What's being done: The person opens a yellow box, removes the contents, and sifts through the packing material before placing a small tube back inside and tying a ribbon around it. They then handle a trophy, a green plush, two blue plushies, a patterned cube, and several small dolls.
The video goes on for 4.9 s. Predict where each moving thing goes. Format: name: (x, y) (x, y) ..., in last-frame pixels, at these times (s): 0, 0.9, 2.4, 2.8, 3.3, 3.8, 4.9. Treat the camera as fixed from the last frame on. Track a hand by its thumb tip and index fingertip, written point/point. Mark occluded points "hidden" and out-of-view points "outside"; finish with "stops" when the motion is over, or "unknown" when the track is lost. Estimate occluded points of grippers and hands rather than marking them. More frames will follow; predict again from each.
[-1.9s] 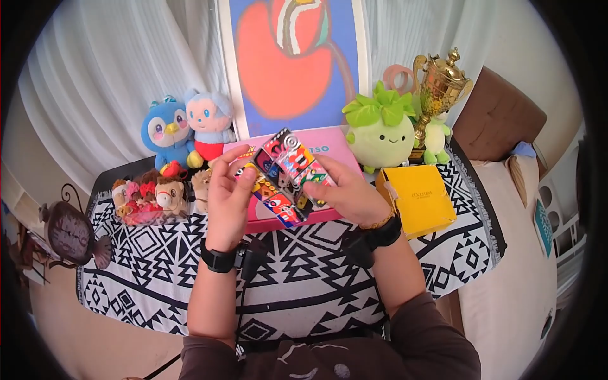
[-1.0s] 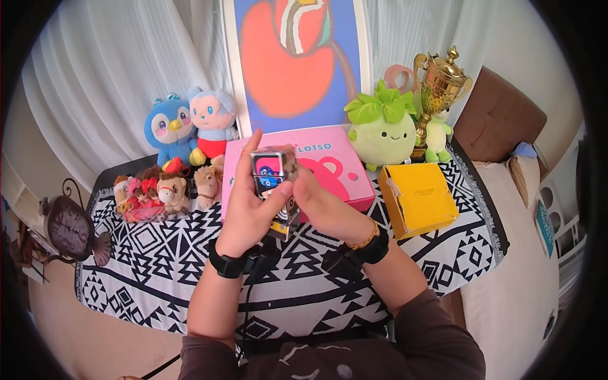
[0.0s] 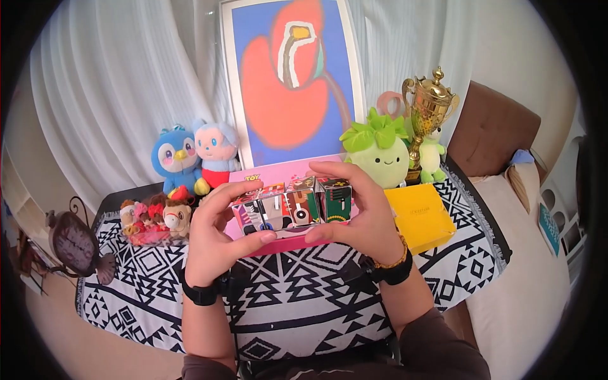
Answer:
colorful patterned folding puzzle cube: (291, 206) (285, 198) (250, 197) (253, 196) (260, 198) (268, 203) (270, 196)
left hand: (274, 239)/(259, 186) (268, 214)/(226, 164) (245, 197)/(223, 165) (250, 199)/(223, 162) (262, 209)/(233, 166) (264, 219)/(235, 165) (259, 205)/(232, 164)
right hand: (305, 240)/(313, 166) (297, 218)/(302, 161) (287, 247)/(280, 202) (286, 236)/(280, 208) (282, 234)/(281, 211) (280, 235)/(277, 216) (296, 203)/(282, 195)

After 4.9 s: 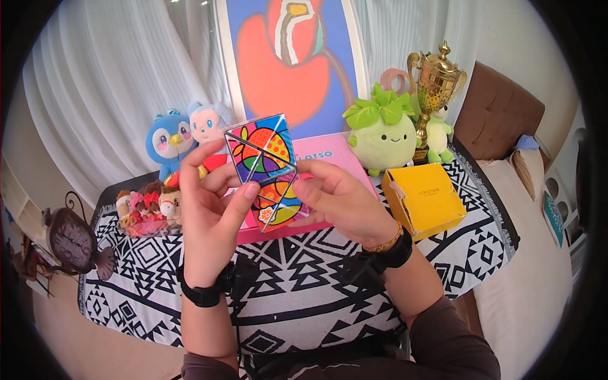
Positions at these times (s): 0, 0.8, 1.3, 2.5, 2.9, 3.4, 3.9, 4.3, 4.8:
colorful patterned folding puzzle cube: (267, 173) (275, 167) (265, 171) (288, 182) (288, 182) (278, 194) stops
left hand: (255, 184)/(224, 138) (269, 212)/(247, 143) (245, 191)/(213, 137) (279, 210)/(259, 154) (280, 211)/(259, 155) (277, 202)/(259, 170) (273, 201)/(260, 170) (275, 201)/(261, 172) (278, 203)/(261, 171)
right hand: (297, 180)/(282, 172) (312, 171)/(302, 142) (310, 180)/(309, 146) (320, 169)/(309, 156) (318, 170)/(309, 161) (300, 186)/(293, 175) (316, 175)/(295, 181) (315, 175)/(297, 183) (313, 175)/(294, 178)

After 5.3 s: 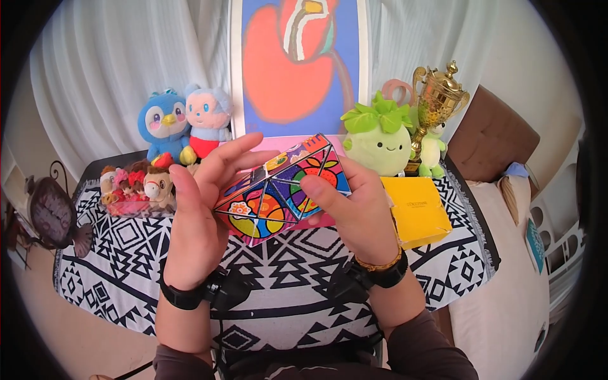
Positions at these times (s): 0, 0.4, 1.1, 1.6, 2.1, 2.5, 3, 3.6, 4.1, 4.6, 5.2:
colorful patterned folding puzzle cube: (283, 188) (286, 186) (285, 182) (286, 179) (285, 178) (290, 179) (289, 181) (288, 184) (289, 187) (294, 188) (297, 187)
left hand: (172, 153)/(255, 137) (267, 227)/(239, 121) (258, 209)/(243, 123) (266, 200)/(221, 134) (286, 209)/(233, 150) (301, 230)/(241, 140) (295, 236)/(238, 145) (296, 237)/(239, 153) (293, 256)/(264, 169) (236, 214)/(192, 115) (250, 214)/(148, 109)
right hand: (301, 177)/(300, 174) (318, 168)/(304, 164) (313, 167)/(300, 170) (325, 163)/(305, 158) (327, 160)/(306, 155) (341, 157)/(314, 154) (341, 162)/(314, 156) (338, 164)/(349, 123) (291, 239)/(345, 120) (286, 233)/(345, 124) (290, 233)/(347, 122)

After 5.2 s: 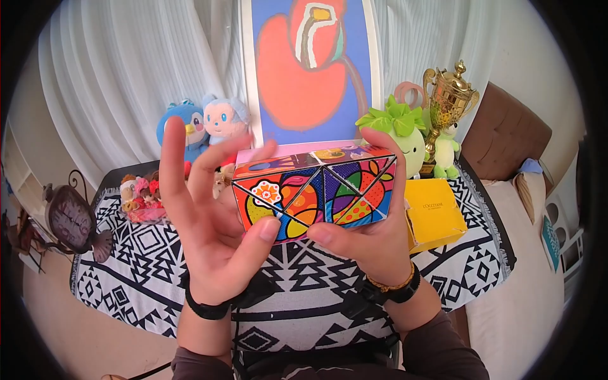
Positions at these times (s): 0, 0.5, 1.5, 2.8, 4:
colorful patterned folding puzzle cube: (314, 192) (309, 195) (306, 203) (324, 178) (313, 187)
left hand: (273, 217)/(175, 123) (287, 224)/(241, 139) (275, 224)/(220, 128) (295, 224)/(253, 138) (289, 213)/(263, 149)
right hand: (310, 234)/(359, 130) (308, 236)/(350, 134) (355, 202)/(323, 156) (338, 210)/(371, 105) (321, 224)/(356, 121)

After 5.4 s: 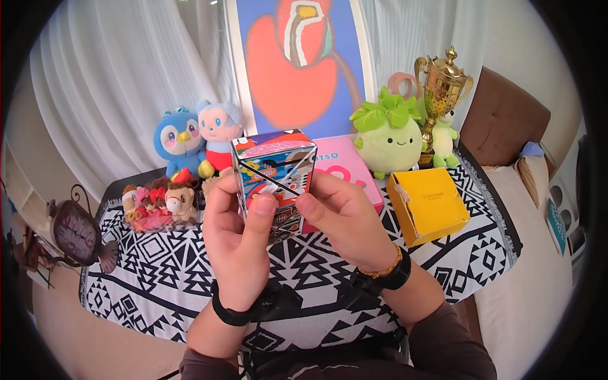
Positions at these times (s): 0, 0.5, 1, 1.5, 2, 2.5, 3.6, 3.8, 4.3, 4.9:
colorful patterned folding puzzle cube: (275, 182) (294, 181) (288, 173) (268, 159) (278, 166) (308, 179) (306, 182) (304, 188) (298, 190) (288, 194)
left hand: (254, 195)/(253, 169) (233, 205)/(258, 162) (261, 193)/(248, 154) (223, 182)/(228, 166) (226, 180)/(225, 157) (247, 195)/(240, 160) (276, 206)/(243, 163) (275, 207)/(243, 165) (275, 217)/(254, 180) (293, 238)/(241, 156)
right hand: (297, 199)/(278, 178) (330, 177)/(289, 173) (322, 176)/(290, 160) (309, 200)/(311, 147) (325, 195)/(334, 134) (319, 210)/(333, 145) (319, 198)/(333, 148) (312, 211)/(317, 164) (314, 234)/(332, 156) (305, 236)/(329, 161)

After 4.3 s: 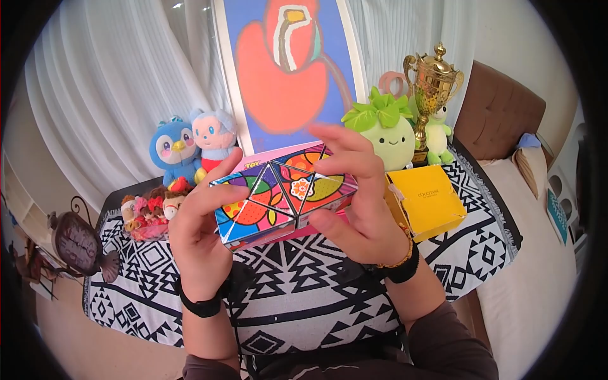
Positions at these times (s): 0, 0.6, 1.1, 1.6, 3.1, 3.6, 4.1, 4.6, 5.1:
colorful patterned folding puzzle cube: (283, 196) (274, 200) (275, 208) (262, 208) (278, 193) (279, 187) (281, 184) (263, 202) (261, 206)
left hand: (264, 222)/(241, 188) (281, 242)/(228, 165) (281, 246)/(236, 177) (264, 222)/(226, 180) (247, 191)/(262, 183) (237, 190)/(244, 167) (232, 184)/(236, 155) (234, 190)/(235, 167) (258, 197)/(236, 148)
right hand: (300, 237)/(313, 161) (293, 240)/(310, 167) (298, 245)/(306, 171) (292, 248)/(279, 165) (307, 174)/(287, 182) (315, 165)/(284, 167) (318, 161)/(287, 167) (293, 183)/(261, 200) (268, 220)/(256, 194)

